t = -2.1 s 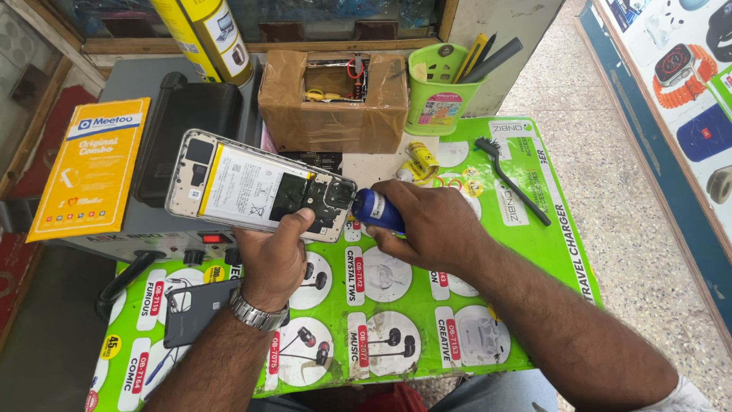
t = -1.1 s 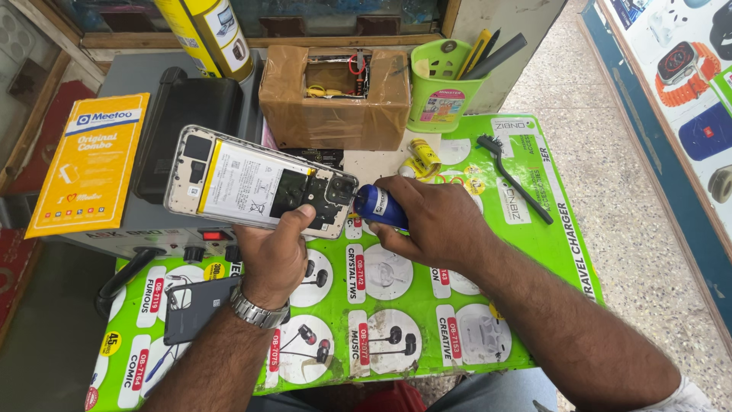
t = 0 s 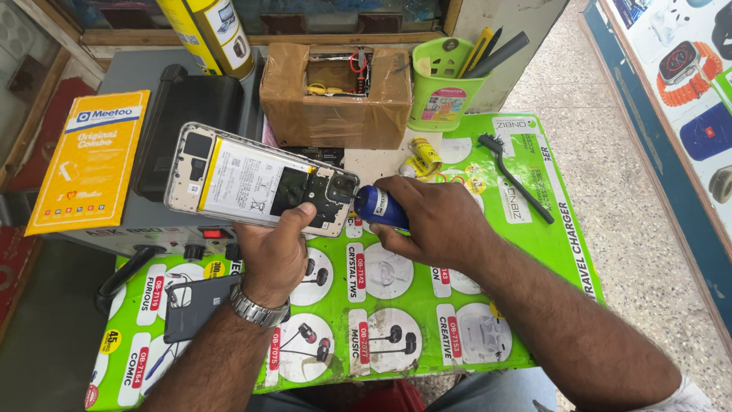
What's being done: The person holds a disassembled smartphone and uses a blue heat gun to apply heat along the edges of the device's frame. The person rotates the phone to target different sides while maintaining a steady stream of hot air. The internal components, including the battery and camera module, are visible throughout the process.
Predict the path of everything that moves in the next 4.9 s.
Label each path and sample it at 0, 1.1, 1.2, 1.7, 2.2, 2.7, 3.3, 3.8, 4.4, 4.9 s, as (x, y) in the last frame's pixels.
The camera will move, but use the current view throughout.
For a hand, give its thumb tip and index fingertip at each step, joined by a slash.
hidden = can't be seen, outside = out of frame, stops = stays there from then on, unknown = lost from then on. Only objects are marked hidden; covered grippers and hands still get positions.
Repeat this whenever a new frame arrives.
opened smartphone with exposed battery: (262, 181) (344, 211) (347, 196) (264, 146) (249, 145) (251, 147) (253, 147) stops
blue handheld heat tool: (388, 209) (407, 197) (419, 186) (403, 194) (369, 226) stops
left hand: (306, 210)/(292, 183) (356, 251)/(367, 201) (361, 241)/(356, 186) (330, 206)/(281, 161) (326, 202)/(269, 158) (326, 205)/(269, 160) (327, 205)/(272, 161) (326, 207)/(274, 161) stops
right hand: (380, 231)/(382, 188) (372, 225)/(385, 187) (379, 215)/(400, 178) (394, 199)/(392, 177) (358, 245)/(356, 200) (357, 243)/(356, 200) (358, 242)/(354, 201) (363, 244)/(359, 208) (360, 248)/(359, 212) (358, 251)/(356, 213)

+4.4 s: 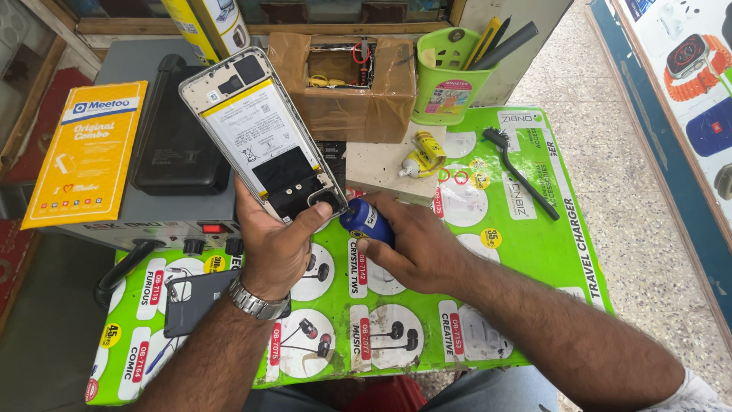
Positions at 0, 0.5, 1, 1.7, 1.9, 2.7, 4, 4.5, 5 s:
blue handheld heat tool: (373, 225) (373, 227) (374, 226) (373, 228) (373, 227) (373, 228) (372, 227) (373, 227) (391, 225)
right hand: (362, 244)/(361, 208) (360, 247)/(358, 208) (362, 244)/(361, 207) (361, 248)/(362, 208) (362, 247)/(362, 211) (360, 246)/(361, 210) (361, 246)/(361, 212) (362, 246)/(361, 211) (378, 250)/(375, 207)

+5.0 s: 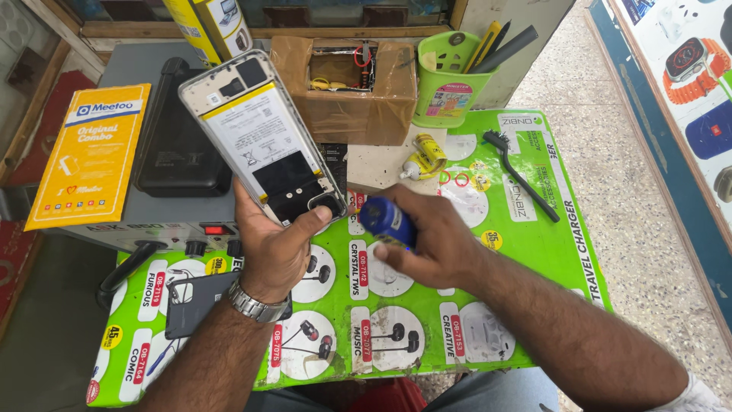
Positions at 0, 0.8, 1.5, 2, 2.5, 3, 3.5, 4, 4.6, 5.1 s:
opened smartphone with exposed battery: (262, 143) (391, 159) (346, 134) (334, 126) (336, 129) (339, 132) (341, 134) stops
blue handheld heat tool: (392, 225) (457, 182) (428, 188) (369, 234) (372, 231) (372, 228) (375, 224) (375, 226) (381, 217) (381, 216)
left hand: (326, 208)/(277, 153) (378, 244)/(382, 208) (336, 202)/(335, 179) (330, 198)/(328, 175) (331, 200)/(329, 177) stops
right hand: (380, 251)/(377, 208) (418, 174)/(452, 155) (414, 190)/(418, 163) (361, 255)/(357, 211) (363, 254)/(362, 211) (363, 250)/(361, 206) (362, 244)/(359, 199) (364, 245)/(361, 197) (369, 238)/(369, 192) (370, 237)/(370, 192)

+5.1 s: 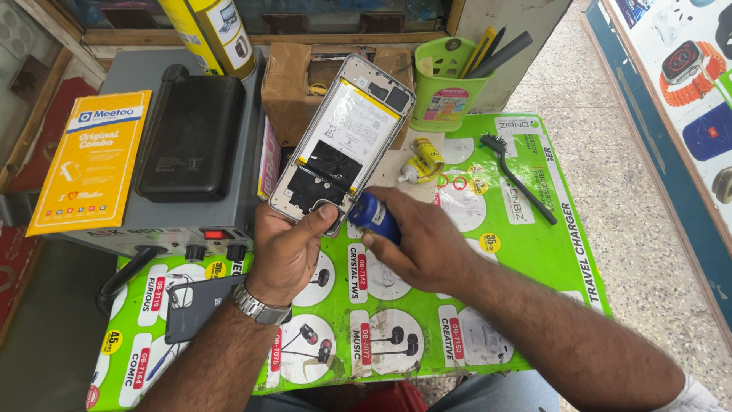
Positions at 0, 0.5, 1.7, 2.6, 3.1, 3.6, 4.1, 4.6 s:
opened smartphone with exposed battery: (343, 142) (343, 141) (344, 144) (345, 143) (341, 144) (363, 184) (363, 175) (326, 149)
blue handheld heat tool: (380, 220) (381, 217) (393, 203) (398, 197) (427, 171) (469, 165) (476, 165) (403, 204)
left hand: (329, 209)/(329, 184) (330, 209)/(331, 187) (327, 212)/(329, 186) (328, 212)/(328, 186) (324, 215)/(325, 187) (332, 229)/(340, 188) (342, 222)/(352, 193) (313, 195)/(313, 165)
right hand: (369, 240)/(368, 195) (370, 238)/(370, 192) (379, 222)/(382, 179) (385, 212)/(389, 171) (417, 183)/(418, 151) (436, 159)/(462, 121) (440, 159)/(471, 121) (397, 216)/(393, 176)

